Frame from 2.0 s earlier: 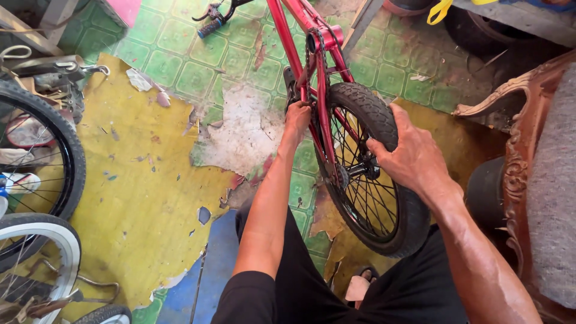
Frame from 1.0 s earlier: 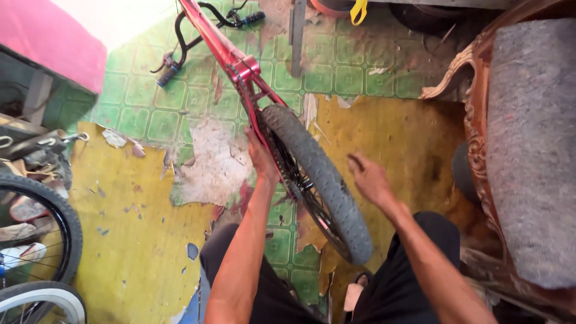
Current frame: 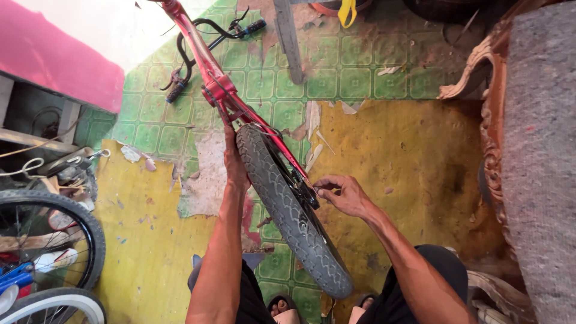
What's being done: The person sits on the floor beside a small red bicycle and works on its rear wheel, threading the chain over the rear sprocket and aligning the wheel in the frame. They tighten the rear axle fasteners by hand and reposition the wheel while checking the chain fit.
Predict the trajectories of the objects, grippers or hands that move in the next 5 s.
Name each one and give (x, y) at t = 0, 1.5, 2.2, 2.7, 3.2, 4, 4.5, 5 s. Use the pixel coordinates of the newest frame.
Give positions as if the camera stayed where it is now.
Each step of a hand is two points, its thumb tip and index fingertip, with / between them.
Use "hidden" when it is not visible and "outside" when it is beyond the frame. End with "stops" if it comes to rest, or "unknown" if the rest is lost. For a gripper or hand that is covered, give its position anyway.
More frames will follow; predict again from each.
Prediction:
small red bicycle: (225, 99) (227, 100) (224, 102) (212, 107) stops
left hand: (225, 129)/(253, 130) (227, 129)/(251, 130) (229, 135)/(256, 132) (275, 198)/(279, 202) (284, 208)/(288, 217) (279, 209)/(284, 215) (285, 217)/(281, 212) (270, 210)/(281, 187)
right hand: (320, 192)/(316, 187) (321, 192)/(321, 186) (276, 233)/(295, 176) (289, 229)/(299, 181) stops

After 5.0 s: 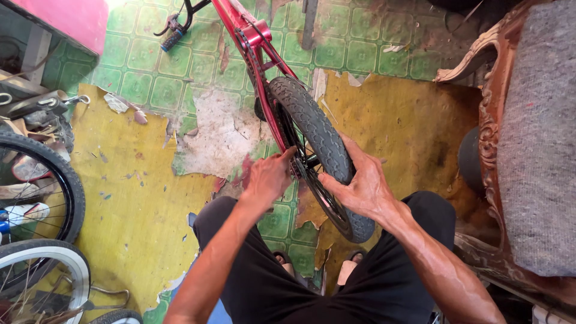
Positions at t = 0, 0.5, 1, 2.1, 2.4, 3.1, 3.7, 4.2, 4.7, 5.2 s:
left hand: (282, 168)/(294, 146) (286, 179)/(302, 168) (297, 190)/(304, 180) (301, 190)/(295, 172) (293, 174)/(284, 159) (277, 133)/(268, 124) (260, 102)/(252, 95) (249, 64)/(241, 59) (240, 59)/(234, 41) (266, 130)/(265, 135)

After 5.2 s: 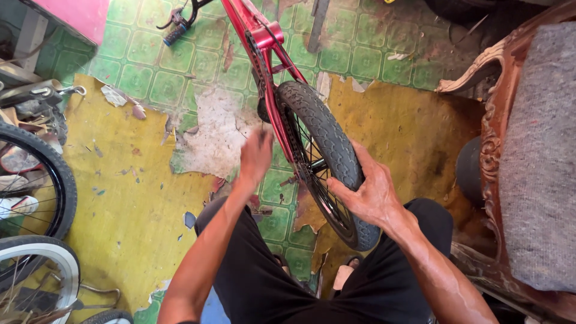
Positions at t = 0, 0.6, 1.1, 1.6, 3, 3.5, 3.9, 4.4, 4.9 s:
left hand: (269, 133)/(267, 137) (294, 174)/(297, 183) (295, 180)/(294, 175) (285, 171)/(293, 186) (293, 175)/(293, 182) (292, 179)/(290, 178) (293, 180)/(290, 178) (292, 180)/(288, 173) (298, 177)/(296, 181)

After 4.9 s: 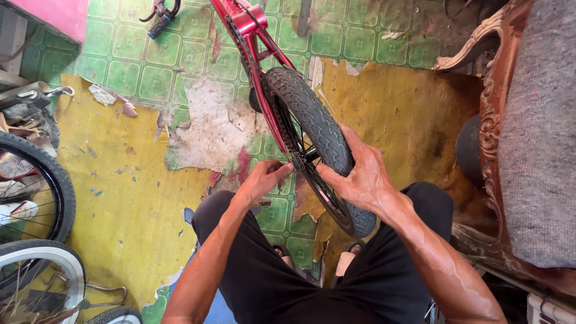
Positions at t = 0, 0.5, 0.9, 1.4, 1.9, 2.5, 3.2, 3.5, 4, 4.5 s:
left hand: (293, 167)/(291, 170) (280, 162)/(284, 168) (280, 162)/(284, 165) (272, 155)/(279, 159) (277, 163)/(283, 168) (272, 156)/(279, 160) (285, 169)/(282, 171) (283, 169)/(280, 174) (276, 172)/(274, 177) (273, 173)/(273, 169)
right hand: (321, 169)/(331, 124) (321, 170)/(332, 123) (320, 171)/(331, 123) (319, 169)/(333, 120) (320, 170)/(332, 122) (320, 170)/(332, 120) (317, 167)/(340, 115) (357, 123)/(359, 110) (325, 144)/(323, 143) (323, 144)/(324, 145)

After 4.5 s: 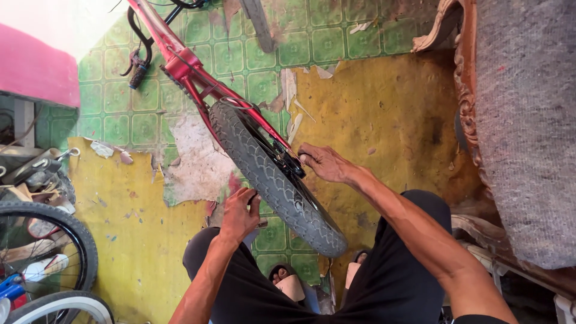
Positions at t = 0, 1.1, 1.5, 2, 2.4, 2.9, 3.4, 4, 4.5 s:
left hand: (257, 196)/(256, 191) (256, 197)/(255, 195) (241, 172)/(245, 164) (239, 148)/(261, 141) (236, 145)/(253, 146) (238, 146)/(255, 141) (242, 152)/(257, 143) (234, 156)/(226, 152) (252, 142)/(247, 139)
right hand: (300, 158)/(304, 158) (289, 137)/(286, 130) (285, 136)/(281, 128) (285, 132)/(277, 124) (296, 138)/(288, 129) (299, 141)/(291, 132) (293, 143)/(291, 131) (305, 151)/(299, 146) (312, 176)/(309, 153)

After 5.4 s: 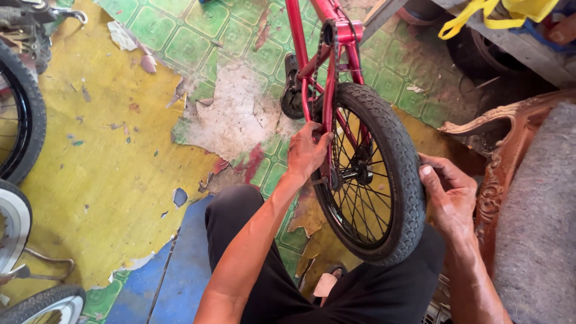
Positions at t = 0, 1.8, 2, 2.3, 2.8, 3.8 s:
small red bicycle: (340, 50) (338, 50) (338, 49) (331, 48) (321, 44) (319, 38)
bicycle rear wheel with black tire: (364, 172) (363, 174) (362, 173) (352, 176) (335, 175) (330, 171)
left hand: (332, 132)/(320, 127) (328, 134)/(317, 129) (326, 134)/(315, 129) (320, 135)/(311, 128) (310, 132)/(301, 128) (308, 129)/(298, 128)

